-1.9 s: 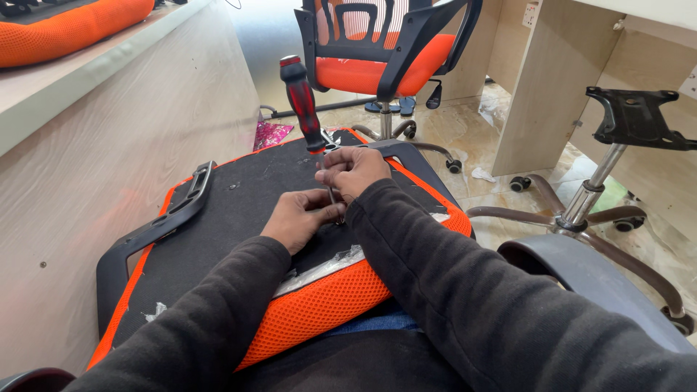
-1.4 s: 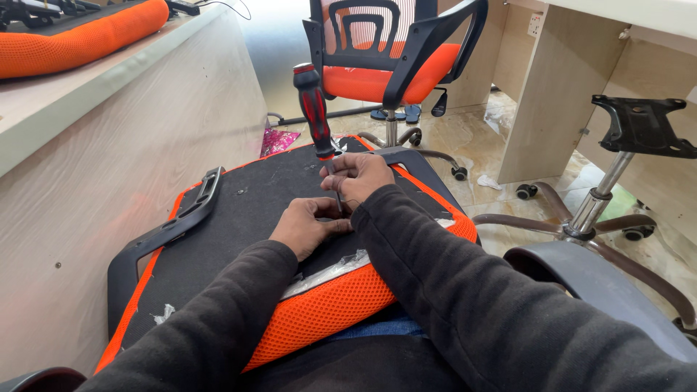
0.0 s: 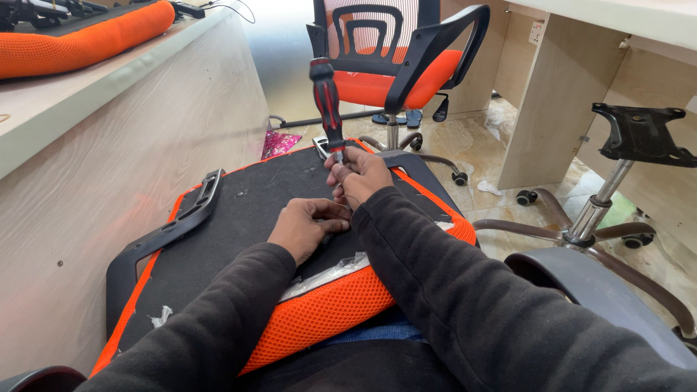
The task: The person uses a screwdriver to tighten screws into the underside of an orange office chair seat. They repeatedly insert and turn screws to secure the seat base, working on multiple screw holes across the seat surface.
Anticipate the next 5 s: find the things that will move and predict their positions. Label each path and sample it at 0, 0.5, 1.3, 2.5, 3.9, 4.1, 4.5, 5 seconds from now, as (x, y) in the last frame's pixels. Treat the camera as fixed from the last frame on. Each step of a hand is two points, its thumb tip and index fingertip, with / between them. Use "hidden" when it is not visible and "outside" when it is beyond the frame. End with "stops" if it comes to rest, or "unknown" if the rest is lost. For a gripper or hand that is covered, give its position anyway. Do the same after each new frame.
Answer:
red and black screwdriver: (333, 133) (316, 164) (285, 248) (285, 255) stops
small black screw: hidden hidden (262, 218) (347, 199) (337, 216) (333, 222) hidden hidden
left hand: (342, 226)/(345, 216) (337, 227)/(333, 219) (252, 186)/(259, 177) (306, 224)/(318, 227) (328, 230)/(332, 222) (327, 231)/(330, 223) (324, 230)/(329, 222) (333, 232)/(329, 221)
right hand: (336, 166)/(327, 167) (332, 183)/(325, 184) (308, 251)/(304, 242) (344, 200)/(349, 207) (336, 226)/(342, 215) (332, 220)/(339, 215) (319, 222)/(349, 213) (318, 224)/(348, 222)

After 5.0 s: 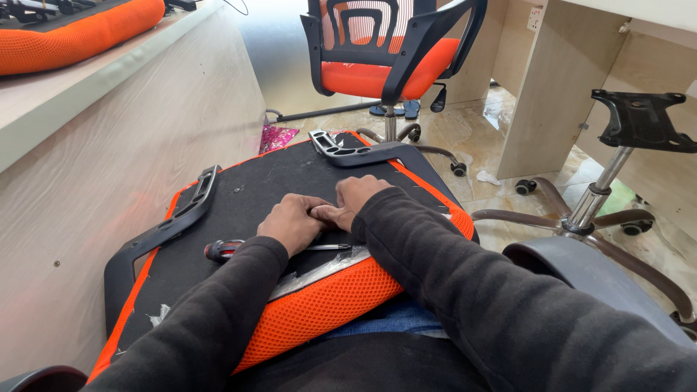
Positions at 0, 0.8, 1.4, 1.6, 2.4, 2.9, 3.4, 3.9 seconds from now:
left hand: (334, 224)/(330, 212) (337, 224)/(329, 211) (335, 222)/(332, 211) (336, 223)/(333, 213) (333, 223)/(331, 211) (334, 223)/(333, 212) (306, 195)/(311, 191) (296, 180)/(295, 178)
right hand: (318, 215)/(348, 213) (328, 212)/(344, 206) (323, 213)/(349, 208) (327, 213)/(333, 207) (322, 211)/(335, 200) (327, 213)/(330, 205) (324, 217)/(335, 209) (319, 219)/(341, 206)

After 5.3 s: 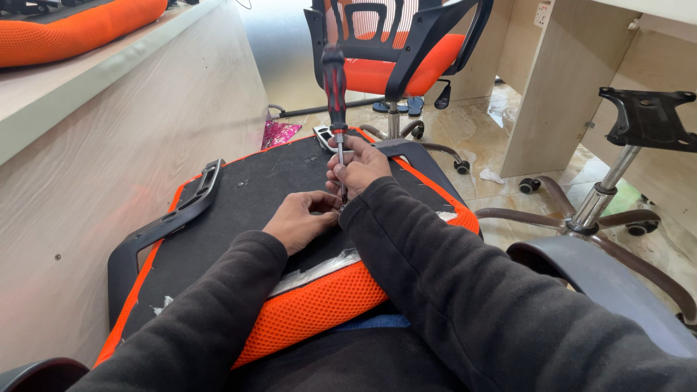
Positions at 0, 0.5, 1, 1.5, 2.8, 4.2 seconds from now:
red and black screwdriver: (338, 122) (323, 126) (318, 134) (329, 125) (324, 127) (313, 130)
left hand: (340, 214)/(342, 206) (343, 210)/(340, 209) (345, 202)/(340, 196) (343, 209)/(334, 196) (342, 200)/(349, 193) (338, 204)/(340, 197)
right hand: (337, 168)/(333, 146) (331, 168)/(321, 152) (329, 175)/(325, 168) (330, 168)/(325, 160) (327, 167)/(315, 161) (329, 167)/(325, 160)

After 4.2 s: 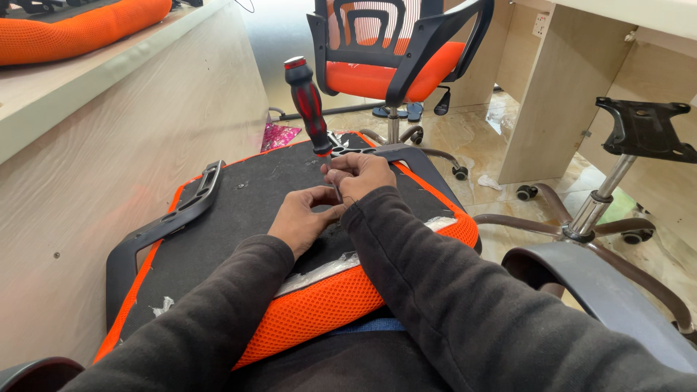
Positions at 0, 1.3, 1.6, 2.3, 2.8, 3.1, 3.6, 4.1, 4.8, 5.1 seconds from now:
red and black screwdriver: (318, 135) (316, 140) (326, 140) (341, 142) (327, 142) (320, 147) (330, 142) (322, 148) (331, 148) (329, 147)
right hand: (333, 172)/(329, 165) (331, 180)/(334, 175) (332, 173)/(332, 167) (339, 174)/(332, 171) (331, 184)/(342, 177) (329, 185)/(339, 179) (328, 176)/(323, 176) (327, 184)/(339, 179) stops

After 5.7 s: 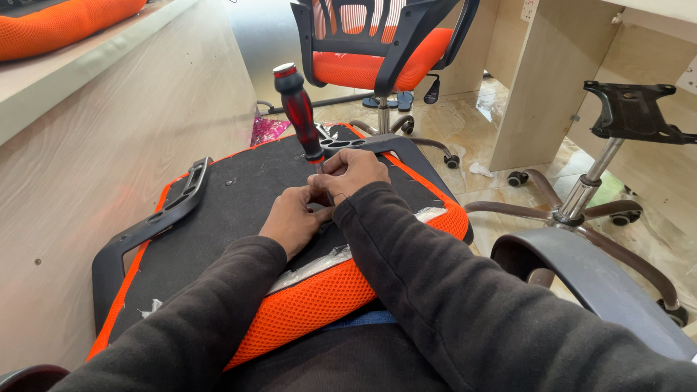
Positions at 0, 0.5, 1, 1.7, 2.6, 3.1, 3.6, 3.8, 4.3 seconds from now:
red and black screwdriver: (309, 143) (321, 140) (314, 141) (309, 137) (233, 148) (177, 175) (153, 188) (164, 182) (157, 186)
orange chair seat with armrests: (273, 217) (273, 217) (273, 217) (273, 217) (290, 222) (282, 227) stops
left hand: (334, 211)/(332, 206) (335, 209)/(338, 200) (334, 208)/(334, 203) (332, 208)/(333, 202) (176, 226)/(190, 214) (192, 255)/(205, 236) (198, 254)/(205, 241) (203, 254)/(206, 241) (208, 254)/(206, 247)
right hand: (316, 181)/(327, 175) (319, 175)/(328, 172) (312, 170)/(319, 167) (306, 144)/(301, 145) (223, 153)/(219, 153) (171, 186)/(169, 184) (159, 191)/(147, 198) (156, 201)/(172, 188) (165, 216)/(170, 185)

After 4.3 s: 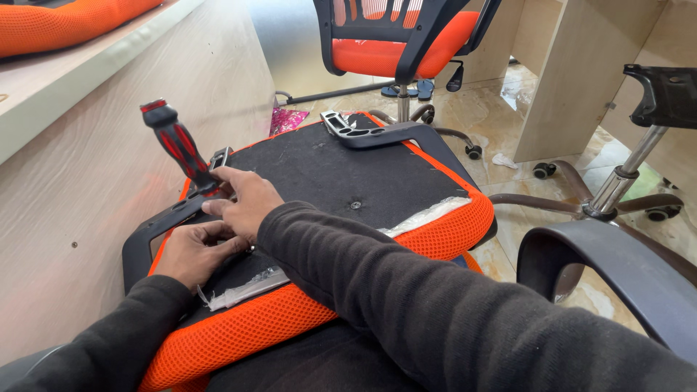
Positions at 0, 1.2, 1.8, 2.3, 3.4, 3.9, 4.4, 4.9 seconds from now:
red and black screwdriver: (199, 174) (190, 176) (200, 170) (198, 171) (195, 169) (200, 165) (194, 168) (185, 173)
right hand: (207, 204)/(210, 173) (218, 208)/(212, 196) (218, 215)/(224, 205) (222, 209)/(223, 192) (213, 215)/(217, 208) (214, 209)/(217, 199) (215, 209)/(219, 194) (217, 206)/(207, 192)

